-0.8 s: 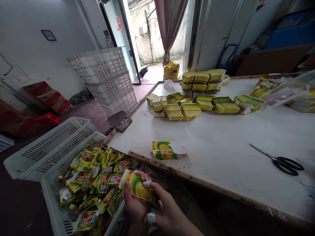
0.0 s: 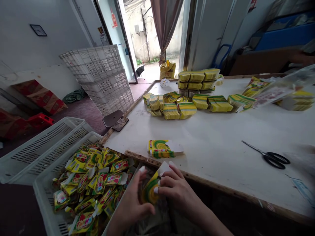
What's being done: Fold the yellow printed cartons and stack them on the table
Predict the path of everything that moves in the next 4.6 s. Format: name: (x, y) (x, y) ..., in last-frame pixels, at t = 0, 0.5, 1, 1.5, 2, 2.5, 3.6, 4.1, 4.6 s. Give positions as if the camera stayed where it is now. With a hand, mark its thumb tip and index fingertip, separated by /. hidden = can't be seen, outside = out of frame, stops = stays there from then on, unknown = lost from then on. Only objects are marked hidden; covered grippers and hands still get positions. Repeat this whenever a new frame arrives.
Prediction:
yellow printed carton: (154, 186) (160, 184) (159, 186) (157, 188) (158, 183) (78, 178) (66, 187) stops
yellow printed carton: (159, 145) (159, 145) (159, 145) (159, 145) (159, 145) (159, 146) (150, 175) (158, 183) (158, 188)
left hand: (150, 204)/(145, 170) (164, 196)/(153, 171) (164, 193)/(154, 170) (161, 195)/(150, 172) (157, 191)/(149, 172) (116, 174)/(95, 174) (136, 177)/(142, 174) (166, 197)/(155, 173) (163, 195)/(157, 175)
right hand: (162, 188)/(154, 192) (164, 177)/(155, 172) (161, 190)/(153, 172) (165, 191)/(159, 186) (163, 186)/(157, 171) (171, 150)/(166, 141) (164, 176)/(158, 177) (162, 178)/(165, 158) (158, 187)/(154, 168)

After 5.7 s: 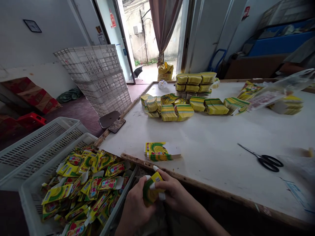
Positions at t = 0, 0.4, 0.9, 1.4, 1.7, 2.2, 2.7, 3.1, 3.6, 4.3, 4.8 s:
yellow printed carton: (156, 147) (156, 148) (137, 178) (140, 185) (147, 184) (154, 190) (153, 197) (152, 197) (116, 179) (105, 169) (105, 169)
yellow printed carton: hidden hidden (157, 148) (157, 148) (157, 148) (157, 148) (157, 148) (157, 148) (157, 148) (157, 148) (132, 185)
left hand: (155, 199)/(150, 179) (116, 179)/(91, 180) (125, 188)/(134, 168) (132, 187)/(141, 178) (133, 190)/(137, 177) (160, 205)/(149, 181) (156, 203)/(149, 180) (156, 206)/(151, 185) (127, 185)/(116, 176) (140, 185)/(135, 176) (123, 188)/(133, 174)
right hand: (158, 198)/(150, 186) (170, 155)/(164, 146) (154, 185)/(151, 165) (148, 196)/(146, 184) (165, 182)/(159, 183) (158, 189)/(158, 170) (157, 197)/(148, 179) (163, 204)/(151, 194) (157, 178)/(155, 157) (172, 156)/(165, 145) (152, 202)/(144, 174)

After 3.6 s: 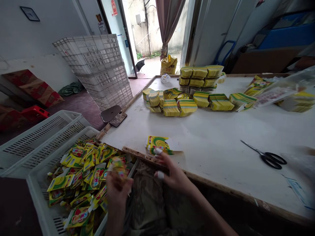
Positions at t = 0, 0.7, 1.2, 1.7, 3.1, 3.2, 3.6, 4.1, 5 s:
yellow printed carton: (117, 171) (106, 161) stops
yellow printed carton: (158, 142) (158, 142) (132, 177) (132, 182) (156, 187) (160, 189) (163, 195) (164, 191) hidden
left hand: (128, 177)/(118, 168) (141, 177)/(136, 168) (124, 180)/(134, 167) (116, 182)/(133, 171) (166, 203)/(156, 175) (165, 202)/(154, 177) (165, 203)/(159, 180) (163, 195)/(156, 173) unknown
right hand: (158, 171)/(156, 151) (173, 151)/(166, 140) (152, 193)/(144, 167) (144, 204)/(140, 184) (166, 186)/(165, 162) (165, 182)/(163, 163) (160, 184)/(155, 170) (165, 191)/(157, 175) (165, 163)/(162, 149)

